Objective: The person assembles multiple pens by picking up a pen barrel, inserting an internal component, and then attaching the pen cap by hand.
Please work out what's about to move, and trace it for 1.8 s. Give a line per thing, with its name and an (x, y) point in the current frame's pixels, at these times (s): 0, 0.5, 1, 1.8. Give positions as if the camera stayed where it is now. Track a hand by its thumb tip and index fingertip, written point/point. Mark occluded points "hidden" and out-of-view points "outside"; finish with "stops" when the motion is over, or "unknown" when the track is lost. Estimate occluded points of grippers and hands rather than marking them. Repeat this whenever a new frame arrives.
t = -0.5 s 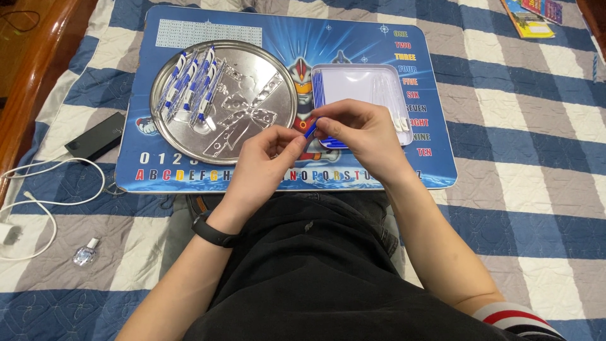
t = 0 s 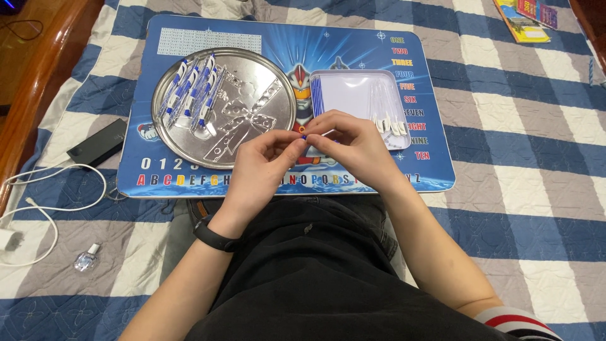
clear and blue ballpoint pen: (304, 137) (263, 104) (229, 100) (224, 89)
left hand: (304, 140)/(305, 136) (264, 114)/(279, 140) (230, 109)/(243, 146) (226, 95)/(238, 133)
right hand: (307, 141)/(304, 134) (314, 170)/(303, 171) (323, 168)/(315, 174) (324, 166)/(315, 170)

